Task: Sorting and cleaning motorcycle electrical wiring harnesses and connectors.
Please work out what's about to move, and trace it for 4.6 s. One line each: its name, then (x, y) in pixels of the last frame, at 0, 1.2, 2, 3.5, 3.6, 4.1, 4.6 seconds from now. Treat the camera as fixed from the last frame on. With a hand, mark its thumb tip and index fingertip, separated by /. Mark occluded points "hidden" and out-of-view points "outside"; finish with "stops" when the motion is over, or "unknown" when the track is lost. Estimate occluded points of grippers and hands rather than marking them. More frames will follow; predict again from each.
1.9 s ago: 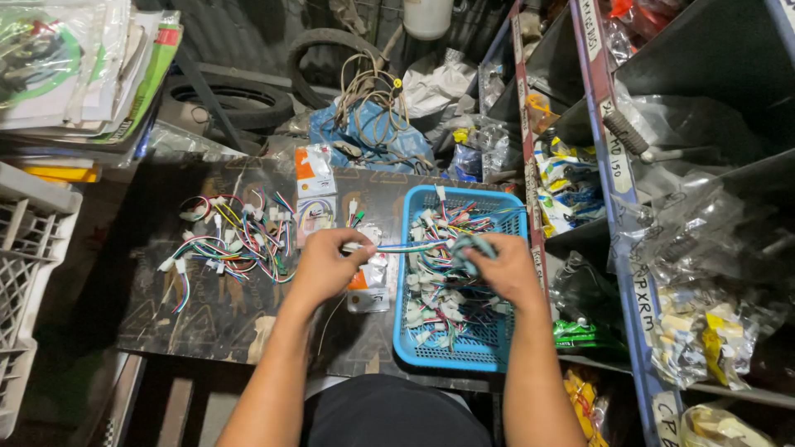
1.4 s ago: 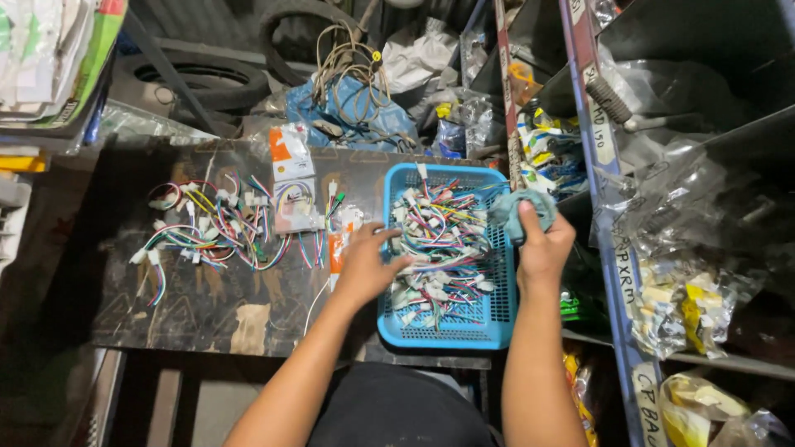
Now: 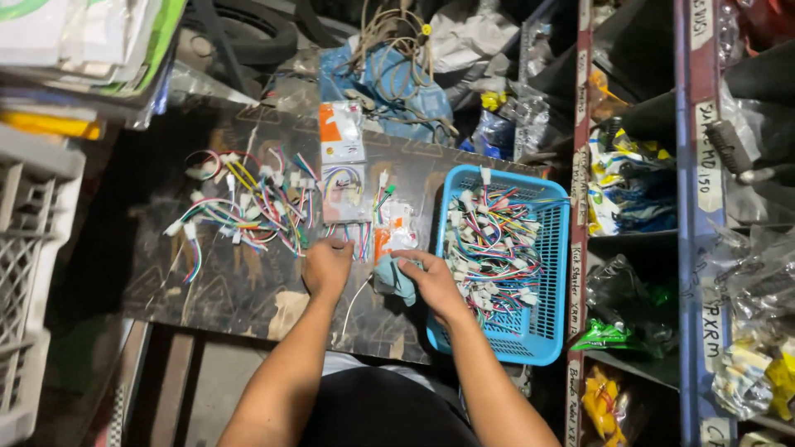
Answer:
teal cleaning cloth: (394, 278) (471, 273) (485, 275) (490, 271) (498, 268) (582, 276) (442, 278)
short multicolored wire harness with white connector: (337, 236) (470, 251) (472, 252) (478, 274) (478, 300) (506, 293) hidden
left hand: (351, 245)/(345, 249) (468, 240)/(472, 233) (453, 228)/(462, 223) (467, 269)/(475, 268) (480, 277)/(483, 276) (484, 288)/(476, 282) (409, 274)/(411, 270)
right hand: (402, 265)/(393, 255) (481, 254)/(473, 243) (476, 256)/(479, 270) (471, 250)/(470, 243) (507, 242)/(500, 245) (607, 257)/(588, 254) (445, 268)/(434, 245)

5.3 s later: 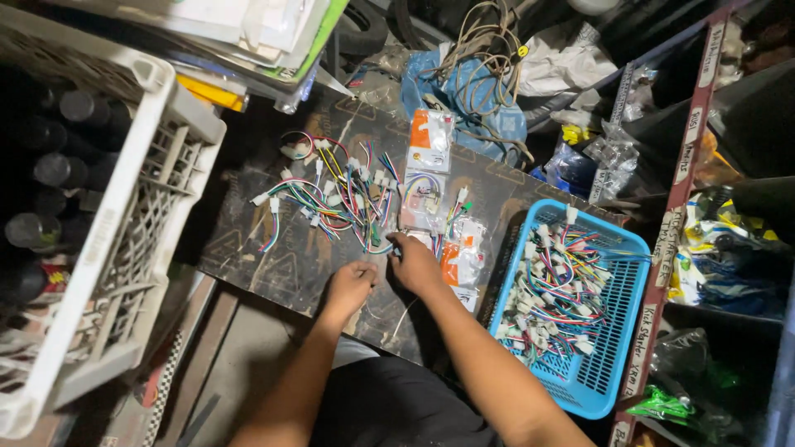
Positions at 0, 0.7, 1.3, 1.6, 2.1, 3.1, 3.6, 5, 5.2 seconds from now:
teal cleaning cloth: (396, 251) (408, 291) (466, 263) (506, 289) (595, 309) (547, 320) (564, 308) (612, 320) (600, 317)
long multicolored wire harness with joined white connectors: hidden (400, 249) (451, 248) (485, 241) (539, 264) (544, 240) (542, 226) (595, 278) (578, 272)
left hand: (375, 274)/(377, 271) (402, 238)/(396, 235) (453, 277)/(448, 275) (484, 308)/(482, 301) (542, 273)/(534, 264) (547, 258)/(548, 257) (560, 256)/(551, 260) (590, 303)/(591, 299) (590, 298)/(578, 268)
right hand: (394, 259)/(390, 239) (402, 273)/(405, 264) (478, 240)/(468, 235) (497, 272)/(501, 271) (621, 297)/(614, 281) (549, 295)/(550, 320) (564, 289)/(557, 296) (612, 306)/(598, 311) (596, 306)/(588, 316)

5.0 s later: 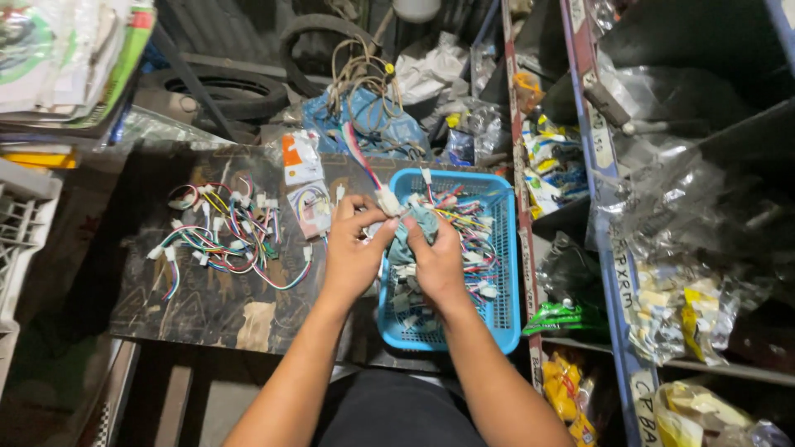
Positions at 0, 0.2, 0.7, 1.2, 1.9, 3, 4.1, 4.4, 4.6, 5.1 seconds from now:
teal cleaning cloth: (414, 232) (409, 235) (386, 236) (386, 236) (459, 218) (434, 233) (416, 220) (421, 220) (379, 247) (399, 265)
long multicolored wire harness with joined white connectors: (388, 201) (376, 201) (361, 203) (357, 177) (410, 200) (422, 237) (394, 235) (367, 239) (362, 241) (387, 251)
left hand: (394, 224)/(396, 222) (388, 218)/(384, 201) (372, 207)/(365, 209) (367, 203)/(374, 202) (399, 219)/(403, 219) (415, 250)/(418, 249) (386, 243)/(384, 223) (364, 247)/(363, 232) (356, 250)/(360, 236) (380, 260)/(383, 251)
right hand: (404, 219)/(403, 229) (398, 225)/(401, 238) (372, 227)/(381, 244) (375, 220)/(378, 237) (487, 208)/(470, 189) (429, 226)/(432, 222) (423, 208)/(423, 208) (442, 206)/(425, 223) (378, 234)/(377, 238) (406, 243)/(408, 249)

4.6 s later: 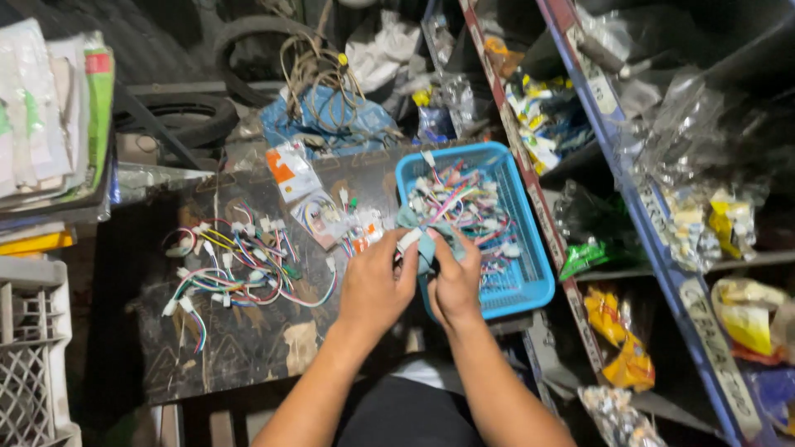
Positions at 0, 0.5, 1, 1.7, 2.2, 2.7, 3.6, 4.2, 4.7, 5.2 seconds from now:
teal cleaning cloth: (432, 241) (452, 253) (553, 200) (557, 199) (530, 215) (462, 242) (366, 281) (358, 284) (401, 236) (414, 230)
long multicolored wire harness with joined white connectors: (409, 240) (432, 243) (472, 233) (468, 233) (445, 230) (445, 230) hidden hidden hidden hidden
short multicolored wire harness with white connector: hidden hidden (374, 256) (374, 256) (374, 256) (374, 256) (347, 254) (327, 255) (353, 230) (419, 197)
left hand: (414, 250)/(411, 236) (437, 253)/(434, 244) (482, 241)/(477, 232) (473, 240)/(477, 236) (449, 259)/(445, 257) (431, 269)/(434, 264) (351, 297)/(357, 292) (325, 289)/(330, 284) (348, 224)/(348, 214) (395, 201)/(408, 197)
right hand: (427, 229)/(428, 233) (453, 230)/(456, 235) (564, 180)/(569, 201) (562, 189)/(568, 183) (538, 203)/(536, 203) (451, 246)/(456, 236) (358, 263)/(356, 257) (347, 266)/(354, 263) (401, 211)/(393, 202) (411, 217)/(410, 216)

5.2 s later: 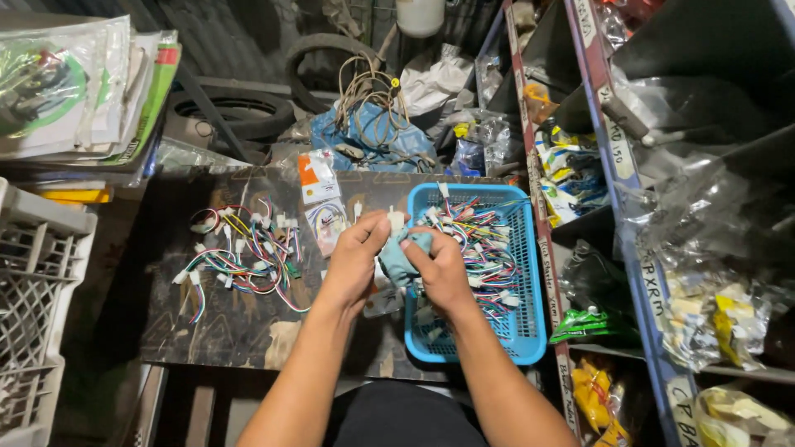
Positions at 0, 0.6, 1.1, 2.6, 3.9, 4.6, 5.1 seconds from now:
teal cleaning cloth: (401, 257) (424, 277) (396, 250) (410, 240) (431, 243) (458, 247) (545, 255)
short multicolored wire harness with white connector: (396, 227) (375, 233) (378, 225) (373, 222) (393, 221) (451, 281) (479, 311)
left hand: (386, 225)/(401, 223) (357, 212)/(374, 208) (380, 222)/(392, 224) (383, 225)/(379, 214) (397, 238)/(392, 235) (437, 269)/(440, 263) (471, 304)/(473, 303)
right hand: (400, 244)/(400, 242) (419, 273)/(414, 268) (390, 240)/(393, 254) (403, 242)/(407, 223) (423, 231)/(425, 243) (465, 230)/(456, 265) (557, 245)/(541, 238)

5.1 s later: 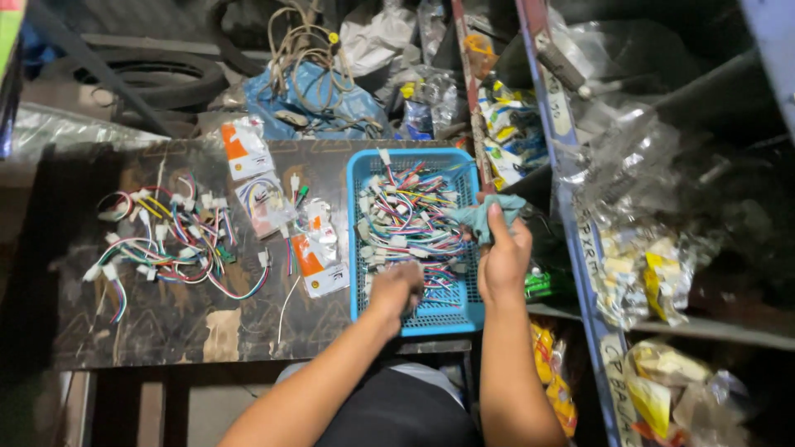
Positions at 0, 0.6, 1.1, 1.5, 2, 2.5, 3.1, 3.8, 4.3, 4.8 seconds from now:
teal cleaning cloth: (484, 216) (333, 266) (312, 265) (295, 263) (342, 204) (347, 224) (371, 221) (373, 229) (370, 237) (343, 195)
short red-striped wire harness with white connector: (291, 255) (280, 252) (272, 251) (274, 248) (297, 220) (319, 206) (346, 208) (341, 201) (330, 200) (309, 181)
left hand: (419, 273)/(422, 271) (322, 271)/(328, 267) (261, 273)/(271, 268) (286, 255)/(287, 248) (285, 204)/(287, 200) (322, 204)/(319, 200) (344, 211)/(338, 208) (337, 196)/(332, 192) (335, 199)/(321, 182) (325, 192)/(304, 170)
right hand: (495, 204)/(481, 199) (323, 252)/(324, 256) (294, 252)/(292, 240) (284, 255)/(281, 247) (364, 180)/(352, 177) (335, 216)/(337, 219) (360, 228)/(365, 233) (353, 224)/(354, 224) (353, 226)/(351, 232) (316, 209)/(321, 202)

